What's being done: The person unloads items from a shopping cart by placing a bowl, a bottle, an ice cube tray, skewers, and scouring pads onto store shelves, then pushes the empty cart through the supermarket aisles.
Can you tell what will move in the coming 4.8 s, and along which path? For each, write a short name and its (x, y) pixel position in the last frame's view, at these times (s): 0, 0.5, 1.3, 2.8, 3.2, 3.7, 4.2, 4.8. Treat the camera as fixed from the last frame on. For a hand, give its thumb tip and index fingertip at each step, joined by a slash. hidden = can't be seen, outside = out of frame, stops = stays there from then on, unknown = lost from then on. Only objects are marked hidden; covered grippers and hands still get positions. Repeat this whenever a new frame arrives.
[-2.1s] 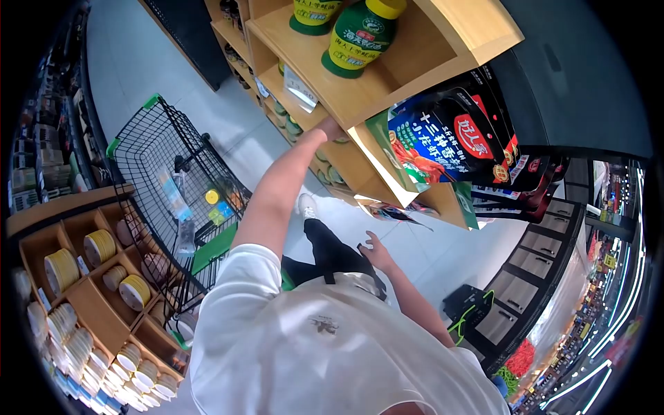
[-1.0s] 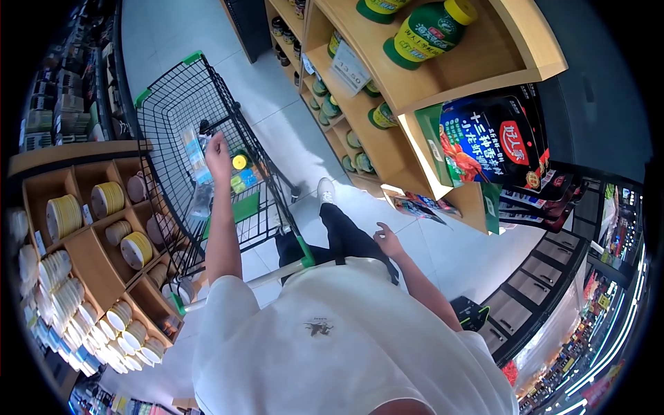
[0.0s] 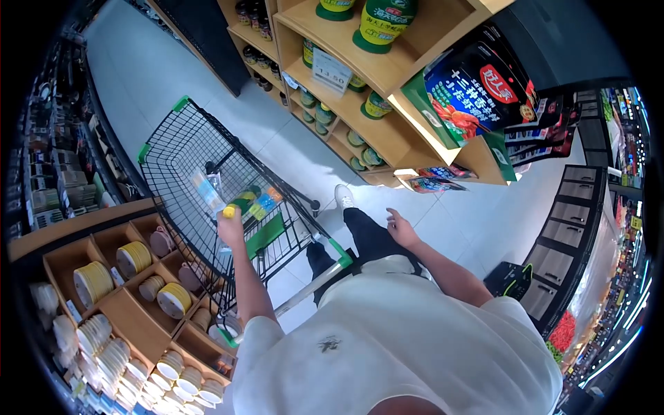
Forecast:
black wire shopping cart with green trim: (220, 202) (220, 202) (220, 202) (220, 202) (220, 202) (221, 206) (212, 215) (192, 230)
green sauce bottle with yellow cap: (242, 203) (272, 237) (347, 212) hidden (401, 132) stops
left hand: (237, 208)/(224, 213) (258, 248)/(240, 245) (348, 206)/(340, 186) (412, 138)/(410, 120) (331, 157)/(329, 144) (218, 300)/(210, 299) (203, 310)/(199, 307) (196, 314)/(201, 315)
right hand: (390, 226)/(388, 209) (312, 246)/(303, 205) (358, 237)/(341, 216) (420, 224)/(423, 211) (402, 221)/(402, 206) (316, 227)/(320, 224) (298, 231)/(303, 228) (272, 224)/(280, 223)

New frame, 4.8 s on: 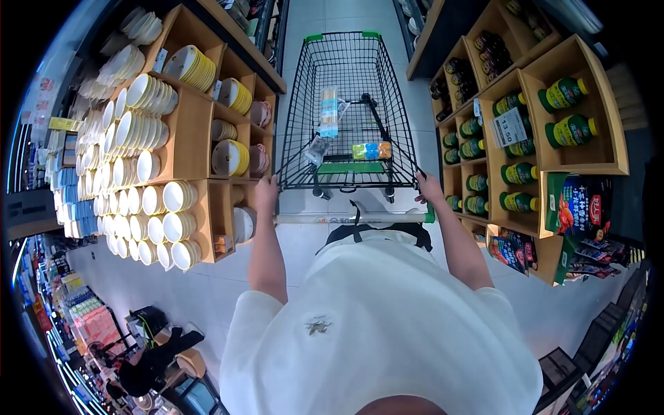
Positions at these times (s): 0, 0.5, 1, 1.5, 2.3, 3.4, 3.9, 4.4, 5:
black wire shopping cart with green trim: (345, 119) (328, 113) (328, 102) (326, 87) (325, 68) (311, 63) (302, 67) (284, 72) (284, 72)
green, blue and orange ice cube tray pack: (371, 150) (371, 150) (371, 150) (371, 150) (356, 126) (322, 111) (305, 108) (252, 161) (236, 212)
left hand: (276, 176)/(274, 181) (269, 176)/(268, 181) (267, 161)/(265, 166) (267, 145)/(266, 151) (270, 128)/(265, 137) (267, 127)/(264, 135) (260, 118)/(257, 119) (229, 172)/(202, 153) (234, 218)/(215, 227)
right hand: (418, 173)/(417, 179) (410, 155)/(414, 163) (404, 145)/(411, 154) (398, 125)/(403, 133) (358, 111)/(357, 102) (305, 90)/(310, 91) (286, 90)/(288, 96) (237, 152)/(222, 136) (227, 157)/(212, 141)

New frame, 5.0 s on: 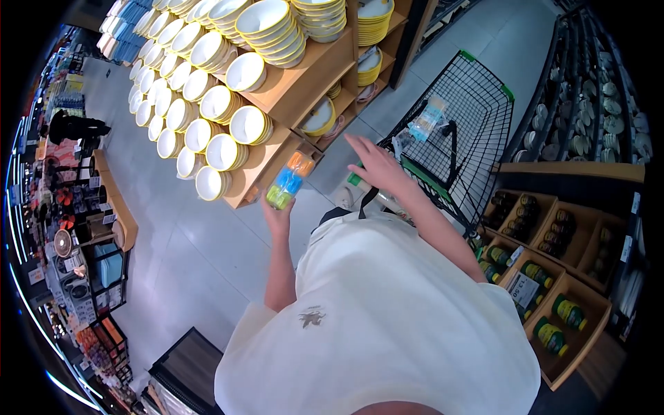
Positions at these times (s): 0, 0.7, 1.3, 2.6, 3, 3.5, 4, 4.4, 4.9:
black wire shopping cart with green trim: (451, 135) (441, 135) (441, 134) (445, 136) (448, 138) (459, 143) (466, 143) (466, 141) (469, 133)
green, blue and orange ice cube tray pack: (289, 181) (282, 167) (276, 164) (275, 161) stops
left hand: (293, 200)/(267, 190) (284, 182)/(267, 178) (279, 177)/(271, 176) (270, 167)/(264, 168) (269, 167)/(268, 169) (299, 164)/(292, 165) (392, 161)/(388, 144) (387, 146)/(390, 140) (394, 132)/(389, 129)
right hand: (352, 167)/(350, 135) (370, 197)/(371, 184) (368, 196)/(370, 185) (374, 197)/(377, 187) (381, 204)/(384, 191) (393, 220)/(395, 216) (441, 215)/(445, 208) (480, 223)/(495, 220) (484, 210)/(487, 205)

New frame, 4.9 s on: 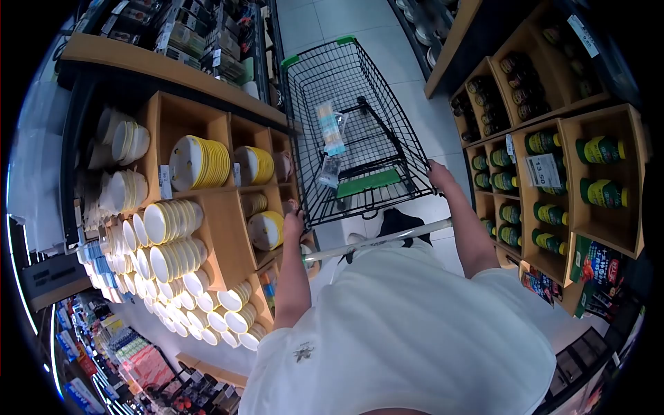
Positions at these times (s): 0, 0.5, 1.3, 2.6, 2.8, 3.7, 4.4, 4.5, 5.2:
black wire shopping cart with green trim: (349, 135) (348, 115) (339, 85) (320, 26) (320, 20) outside outside outside outside
left hand: (301, 211)/(298, 209) (300, 192)/(296, 192) (290, 161)/(287, 165) (276, 82)/(275, 88) (275, 72)/(273, 81) (277, 33)/(274, 46) (275, 14)/(271, 25) (274, 12)/(270, 23) outside/(266, 4)
right hand: (429, 172)/(429, 162) (427, 151)/(425, 144) (419, 128)/(420, 128) (389, 52)/(397, 62) (388, 46)/(396, 55) (379, 7)/(386, 15) outside outside outside

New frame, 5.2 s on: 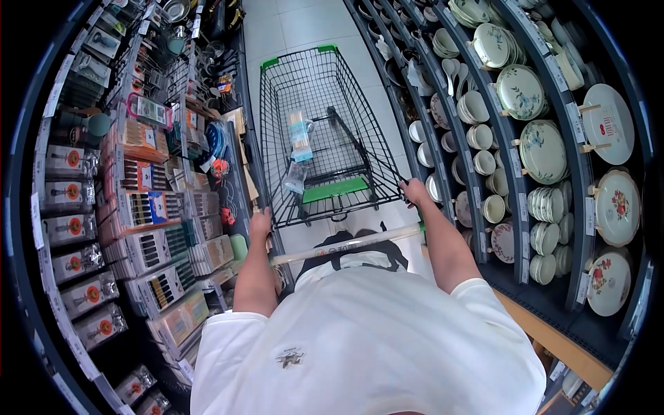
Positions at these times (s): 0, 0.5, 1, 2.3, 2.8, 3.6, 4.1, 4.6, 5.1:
black wire shopping cart with green trim: (321, 137) (313, 111) (309, 76) (293, 27) (286, 12) outside outside outside outside
left hand: (268, 207)/(263, 218) (261, 178)/(258, 191) (257, 141)/(253, 156) (245, 76)/(240, 89) (241, 51)/(237, 64) (243, 30)/(239, 42) (246, 18)/(241, 29) (247, 6)/(242, 17) outside/(243, 3)
right hand: (400, 183)/(404, 191) (392, 154)/(397, 165) (384, 114)/(390, 124) (356, 49)/(362, 58) (347, 34)/(353, 42) (339, 8)/(345, 14) outside outside outside

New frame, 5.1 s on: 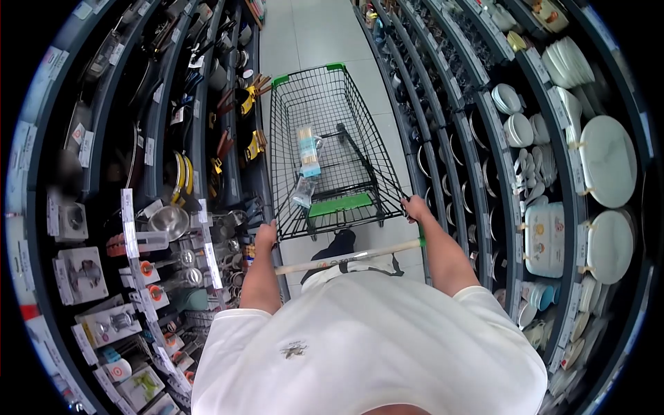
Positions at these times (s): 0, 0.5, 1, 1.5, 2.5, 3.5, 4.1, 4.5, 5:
black wire shopping cart with green trim: (328, 151) (322, 119) (324, 87) (328, 62) (321, 27) (314, 5) outside outside outside
left hand: (274, 219)/(269, 230) (270, 179)/(265, 191) (272, 141)/(269, 156) (280, 116)/(276, 129) (278, 64)/(276, 77) (275, 32)/(272, 42) (278, 24)/(273, 33) (279, 18)/(277, 25) outside/(272, 3)
right hand: (401, 199)/(406, 209) (395, 165)/(400, 174) (394, 129)/(399, 138) (395, 93)/(401, 102) (381, 51)/(388, 59) (367, 24)/(373, 29) (361, 6)/(367, 11) outside/(364, 5) outside

